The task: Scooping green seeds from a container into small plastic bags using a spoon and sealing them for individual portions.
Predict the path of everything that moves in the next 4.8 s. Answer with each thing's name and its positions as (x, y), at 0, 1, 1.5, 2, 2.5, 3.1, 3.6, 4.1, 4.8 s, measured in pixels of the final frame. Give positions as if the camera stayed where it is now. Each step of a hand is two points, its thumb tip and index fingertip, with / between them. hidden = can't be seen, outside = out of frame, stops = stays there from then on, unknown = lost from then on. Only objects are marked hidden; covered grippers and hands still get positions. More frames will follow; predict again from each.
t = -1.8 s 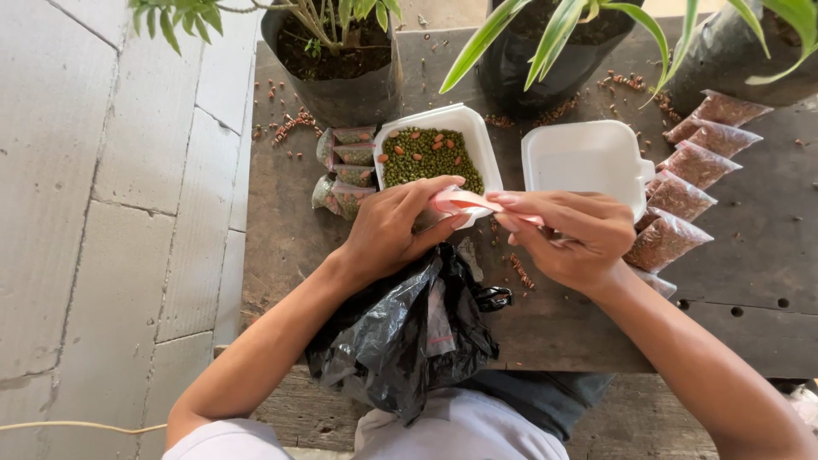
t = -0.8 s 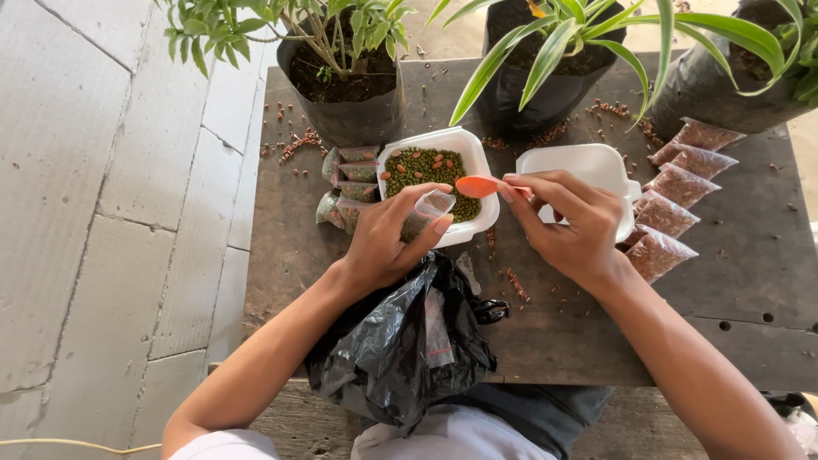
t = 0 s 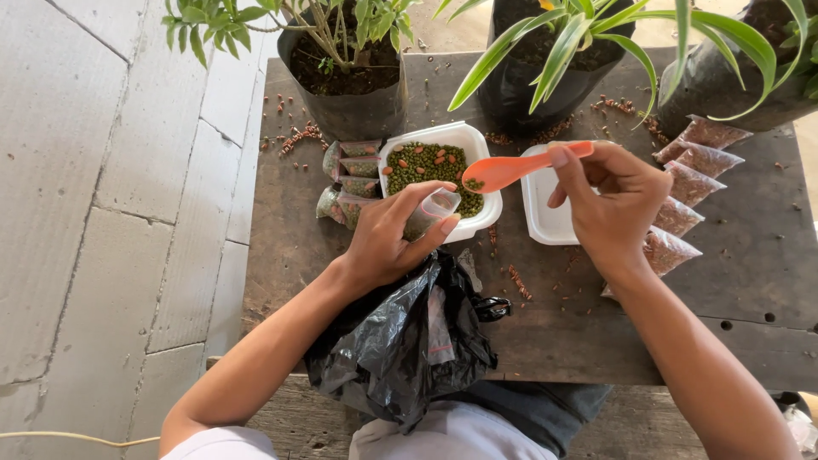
orange plastic spoon: (524, 165) (487, 216) (542, 159) (493, 184) (495, 190) (509, 185) (494, 199) (481, 208) (490, 202)
small clear zip bag with green seeds: (431, 212) (438, 225) (423, 208) (392, 192) (396, 192) (408, 196) (415, 204) stops
left hand: (453, 219)/(451, 188) (468, 236)/(464, 197) (443, 216)/(449, 182) (371, 169)/(436, 167) (377, 171)/(436, 170) (406, 187)/(447, 180) (435, 197)/(448, 181) (439, 198)/(453, 188) (424, 190)/(448, 185)
right hand: (554, 147)/(553, 154) (496, 214)/(501, 211) (591, 171)/(577, 162) (504, 185)/(497, 182) (512, 177)/(514, 179) (536, 163)/(538, 173) (517, 176)/(517, 186) (496, 190)/(497, 194) (520, 177)/(512, 191)

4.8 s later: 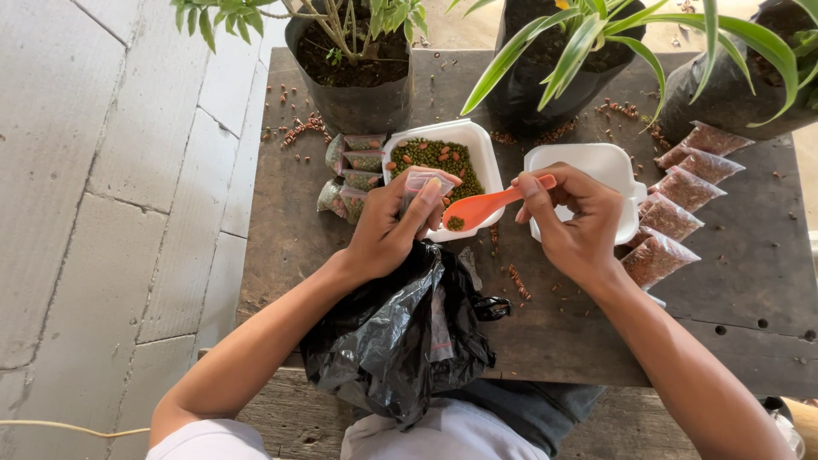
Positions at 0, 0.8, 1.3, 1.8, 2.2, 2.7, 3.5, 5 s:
orange plastic spoon: (496, 201) (493, 201) (493, 202) (488, 203) (520, 176) (524, 186) (507, 195) (494, 187)
small clear zip bag with green seeds: (421, 195) (419, 195) (421, 196) (418, 192) (431, 210) (444, 224) (434, 209) (433, 204)
left hand: (431, 186)/(455, 182) (430, 185)/(454, 180) (436, 188)/(454, 177) (419, 181)/(452, 179) (448, 214)/(457, 188) (466, 232)/(463, 198) (452, 218)/(459, 184) (439, 209)/(455, 173)
right hand: (527, 177)/(519, 191) (521, 178)/(517, 190) (521, 180)/(516, 189) (509, 181)/(509, 190) (555, 153)/(544, 169) (560, 163)/(551, 177) (539, 207)/(538, 206) (506, 181)/(507, 181)

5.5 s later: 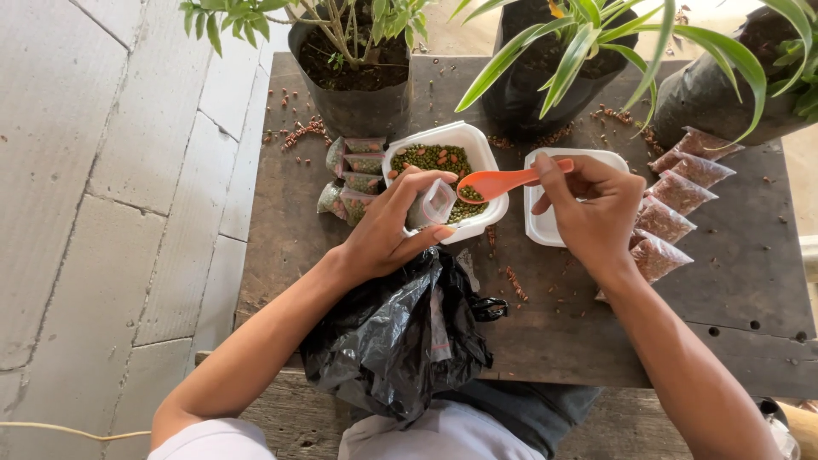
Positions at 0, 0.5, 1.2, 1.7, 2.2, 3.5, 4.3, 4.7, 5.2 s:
orange plastic spoon: (513, 179) (536, 181) (493, 219) (494, 211) (520, 183) (483, 197) (539, 163) (526, 182) (484, 215)
small clear zip bag with green seeds: (431, 206) (443, 212) (444, 220) (442, 217) (430, 202) (410, 186) (429, 204) (436, 211) (444, 219)
left hand: (449, 227)/(449, 172) (461, 229)/(460, 186) (468, 230)/(468, 184) (461, 227)/(462, 181) (443, 212)/(453, 178) (422, 191)/(429, 162) (453, 213)/(447, 171) (462, 218)/(455, 176) (459, 228)/(461, 185)
right hand: (540, 157)/(536, 170) (577, 150)/(560, 180) (506, 208)/(510, 212) (518, 220)/(521, 216) (543, 174)/(557, 178) (501, 188)/(505, 189) (580, 143)/(563, 167) (565, 164)/(554, 176) (495, 211)/(498, 206)

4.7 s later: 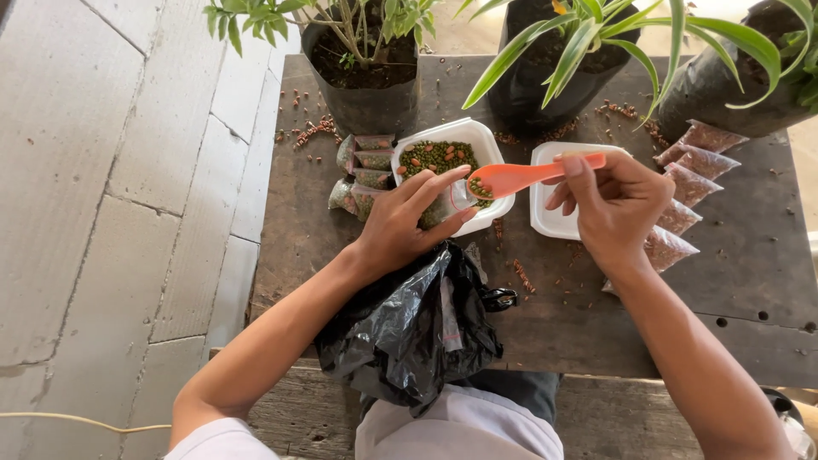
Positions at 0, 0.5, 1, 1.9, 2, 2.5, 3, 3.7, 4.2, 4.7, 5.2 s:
orange plastic spoon: (533, 174) (492, 206) (493, 210) (513, 183) (515, 177) (500, 190) (506, 184) (539, 165) (528, 180) (518, 190) (508, 216)
small clear zip bag with green seeds: (446, 203) (453, 211) (455, 207) (436, 194) (439, 194) (444, 199) (452, 211) (454, 205) (457, 206) (463, 208) (463, 224)
left hand: (471, 210)/(464, 168) (468, 220)/(470, 178) (469, 218)/(474, 175) (439, 199)/(454, 165) (451, 204)/(456, 163) (463, 213)/(460, 166) (472, 226)/(469, 172) (471, 215)/(468, 175) (477, 217)/(471, 171) (469, 222)/(472, 178) (474, 231)/(477, 189)
right hand: (571, 154)/(561, 167) (503, 202)/(506, 197) (506, 210)/(508, 210) (538, 168)/(529, 178) (539, 165)/(531, 172) (511, 179)/(508, 189) (524, 161)/(514, 180) (580, 138)/(565, 175) (560, 151)/(539, 168) (543, 165)/(526, 179) (519, 206)/(514, 203)

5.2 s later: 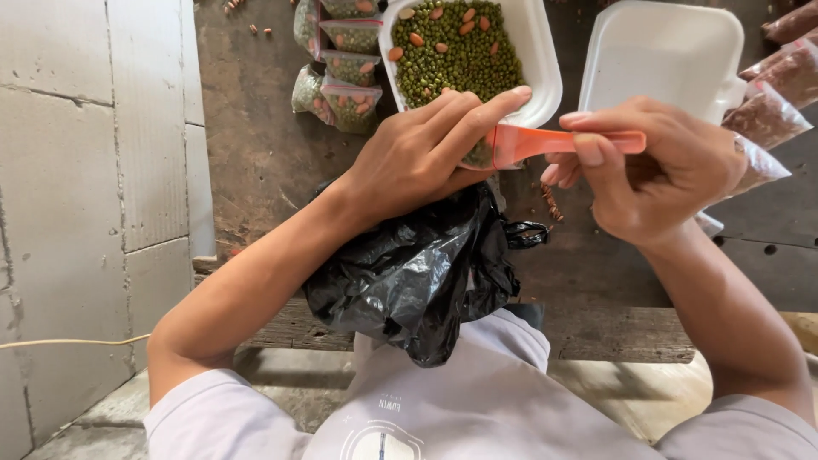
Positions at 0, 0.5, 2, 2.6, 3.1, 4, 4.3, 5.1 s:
orange plastic spoon: (562, 142) (550, 147) (547, 80) (567, 82) (636, 76) (607, 106) (603, 98) (583, 98)
small clear zip bag with green seeds: (491, 149) (476, 138) (453, 93) (435, 90) (469, 132) (472, 136) (471, 139) (476, 142)
left hand: (505, 158)/(518, 93) (509, 151)/(511, 85) (499, 111)/(468, 20) (464, 98)/(482, 67) (509, 148)/(500, 131) (507, 155)/(506, 120) (507, 157)/(504, 124) (501, 161)/(507, 126)
right hand: (585, 130)/(573, 119) (600, 189)/(577, 158) (575, 80)/(568, 73) (633, 48)/(594, 64) (759, 46)/(669, 53) (708, 111)/(652, 106) (689, 101)/(647, 92) (654, 92)/(621, 88)

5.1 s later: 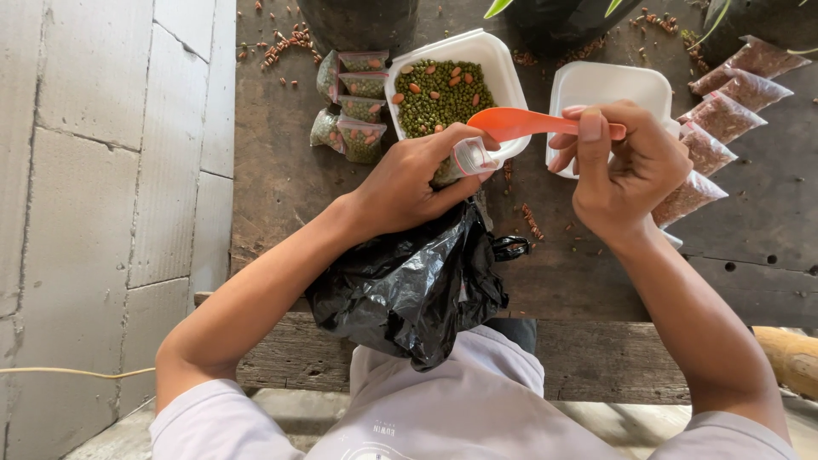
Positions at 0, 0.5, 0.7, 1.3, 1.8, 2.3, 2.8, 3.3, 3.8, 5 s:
orange plastic spoon: (543, 123) (522, 136) (519, 140) (511, 138) (559, 104) (556, 109) (544, 113) (512, 132) (555, 113) (519, 126)
small clear zip bag with green seeds: (464, 161) (467, 160) (464, 160) (433, 133) (445, 146) (452, 150) (457, 154) (456, 162) (454, 152) (429, 122)
empty white foam container lid: (610, 120) (610, 120) (610, 120) (610, 120) (610, 120) (610, 120) (610, 120) (615, 138) (592, 137) (600, 137)
left hand: (484, 176)/(488, 147) (485, 173)/(491, 144) (486, 173)/(492, 142) (461, 132)/(471, 118) (476, 148)/(473, 140) (479, 159)/(472, 147) (478, 165)/(468, 153) (477, 173)/(470, 150) (479, 164)/(478, 146) (464, 122)/(466, 101)
right hand: (592, 115)/(571, 117) (544, 121)/(532, 127) (539, 126)/(528, 132) (541, 117)/(528, 128) (618, 76)/(586, 92) (618, 85)/(584, 97) (596, 85)/(563, 107) (558, 98)/(537, 143) (604, 82)/(588, 133) (549, 102)/(548, 142)

